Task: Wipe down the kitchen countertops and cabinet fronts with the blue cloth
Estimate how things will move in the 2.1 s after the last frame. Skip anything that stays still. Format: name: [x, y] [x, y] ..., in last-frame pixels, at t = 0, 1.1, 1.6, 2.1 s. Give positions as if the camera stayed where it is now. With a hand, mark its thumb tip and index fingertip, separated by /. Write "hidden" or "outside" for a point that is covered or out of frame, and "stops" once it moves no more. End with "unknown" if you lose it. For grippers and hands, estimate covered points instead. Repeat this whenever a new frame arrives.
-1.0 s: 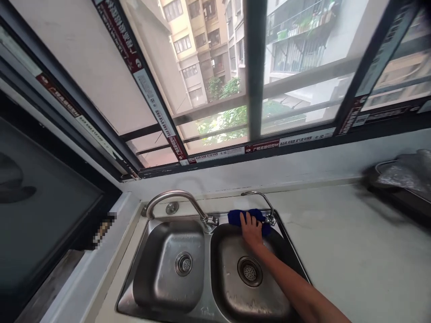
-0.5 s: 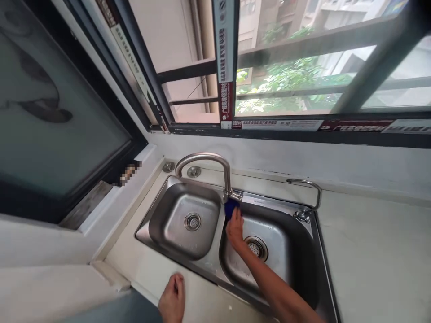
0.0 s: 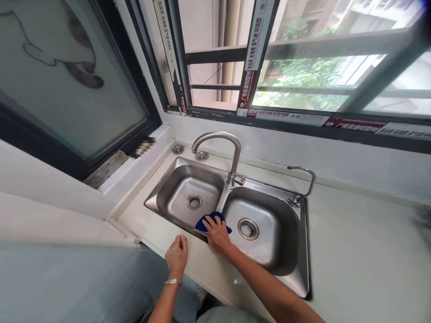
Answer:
blue cloth: [212, 223] [317, 293] [322, 227] [331, 191]
right hand: [209, 236]/[202, 221] outside/[308, 288] [313, 237]/[314, 220] [312, 189]/[323, 182]

